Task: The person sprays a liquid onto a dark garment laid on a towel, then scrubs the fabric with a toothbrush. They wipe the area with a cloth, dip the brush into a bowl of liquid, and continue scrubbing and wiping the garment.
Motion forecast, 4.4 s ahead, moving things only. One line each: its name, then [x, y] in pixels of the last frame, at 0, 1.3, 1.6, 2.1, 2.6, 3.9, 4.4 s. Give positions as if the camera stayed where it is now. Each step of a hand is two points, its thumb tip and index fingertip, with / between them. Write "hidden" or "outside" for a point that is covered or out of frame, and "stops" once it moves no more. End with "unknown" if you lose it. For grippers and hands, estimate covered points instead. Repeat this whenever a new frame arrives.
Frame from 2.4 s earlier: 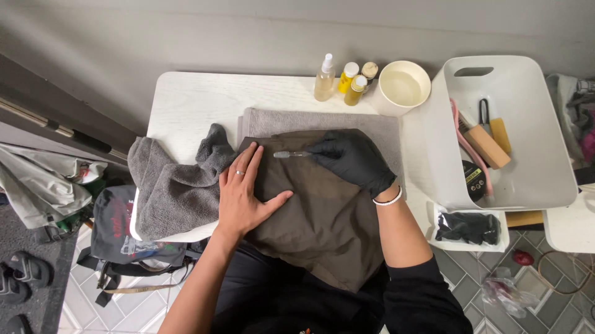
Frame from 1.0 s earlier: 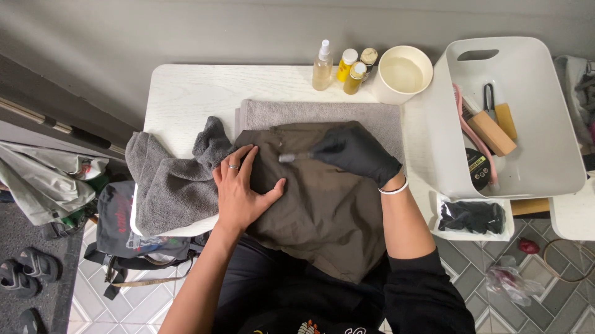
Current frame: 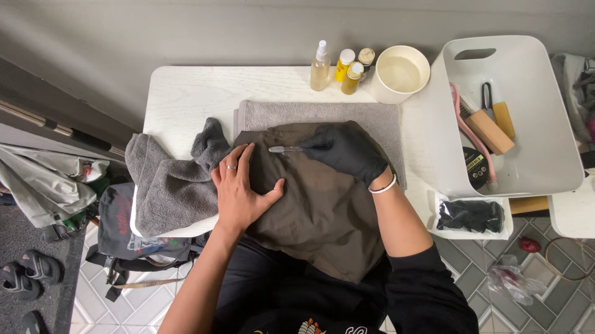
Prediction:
clear toothbrush: [289, 149] [275, 143] [280, 138] [285, 146] [283, 156] [293, 159] [293, 155]
right hand: [301, 149]/[297, 143] [288, 140]/[283, 138] [298, 136]/[291, 134] [299, 145]/[293, 140] [297, 154]/[290, 149] [306, 157]/[302, 148] [305, 155]/[304, 146]

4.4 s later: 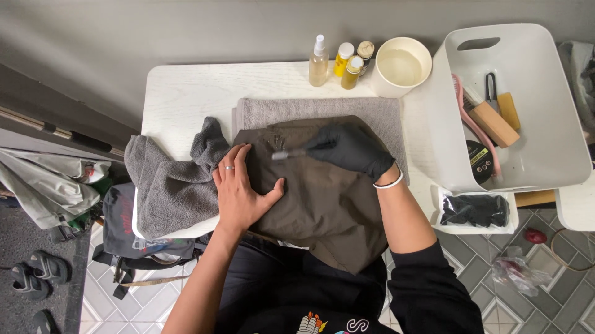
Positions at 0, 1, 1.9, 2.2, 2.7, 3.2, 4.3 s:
clear toothbrush: [293, 153] [277, 133] [273, 137] [275, 132] [275, 138] [277, 145] [284, 146]
left hand: [283, 183]/[250, 146] [283, 181]/[264, 168] stops
right hand: [305, 153]/[304, 144] [291, 137]/[286, 134] [277, 132]/[271, 126] [287, 133]/[280, 128] [288, 139]/[283, 131] [290, 144]/[286, 134] [298, 150]/[293, 141]

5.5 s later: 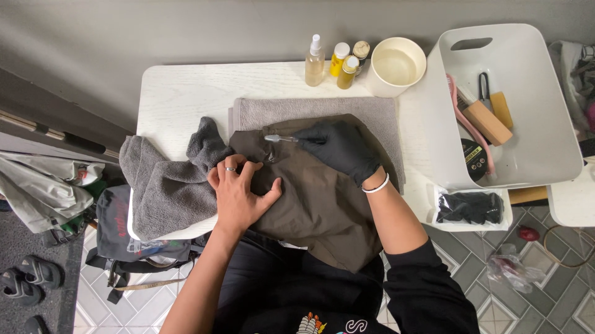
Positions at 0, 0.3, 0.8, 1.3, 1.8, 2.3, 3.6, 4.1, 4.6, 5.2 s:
clear toothbrush: [285, 138] [282, 138] [291, 135] [267, 133] [270, 130] [289, 137] [296, 136] [290, 137] [274, 137] [266, 135]
right hand: [297, 140]/[293, 133] [296, 137]/[289, 131] [304, 132]/[298, 128] [281, 138]/[273, 132] [284, 133]/[279, 130] [301, 134]/[297, 129] [308, 135]/[306, 128] [304, 141]/[301, 132] [285, 136]/[284, 129] [281, 137]/[277, 129]

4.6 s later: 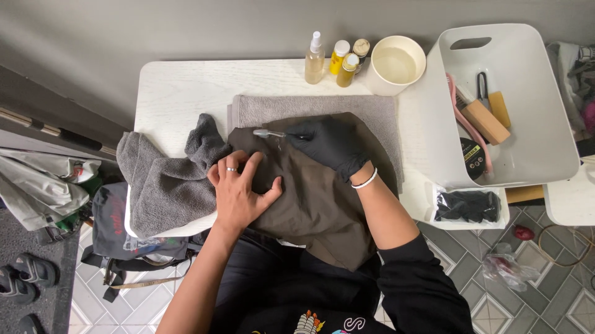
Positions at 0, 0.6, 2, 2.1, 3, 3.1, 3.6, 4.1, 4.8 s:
clear toothbrush: [273, 134] [265, 132] [273, 128] [275, 131] [275, 137] [278, 146] [280, 138] [281, 146] [286, 140]
left hand: [279, 179]/[260, 160] [280, 178]/[264, 163] [279, 178]/[262, 164] [281, 178]/[264, 165] [278, 179]/[252, 151] stops
right hand: [285, 133]/[284, 126] [280, 133]/[277, 126] [286, 127]/[281, 122] [283, 129]/[279, 123] [290, 138]/[285, 130] [290, 147]/[286, 137] [292, 140]/[288, 132] [291, 144]/[287, 137] [300, 143]/[297, 135]

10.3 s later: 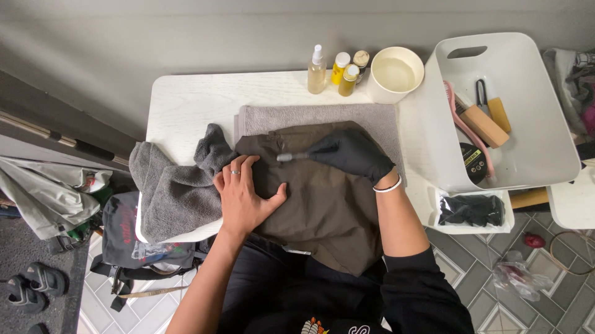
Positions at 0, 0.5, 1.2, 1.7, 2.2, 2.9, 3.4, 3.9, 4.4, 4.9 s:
clear toothbrush: [297, 156] [297, 151] [297, 143] [298, 150] [297, 153] [300, 148] [300, 142] [300, 141] [301, 143] [303, 151]
right hand: [305, 154]/[305, 145] [306, 151]/[305, 143] [307, 146]/[305, 138] [308, 151]/[306, 143] [306, 154]/[306, 145] [309, 149]/[309, 139] [309, 142]/[309, 135] [310, 142]/[309, 135] [310, 143]/[308, 136] [311, 150]/[311, 143]

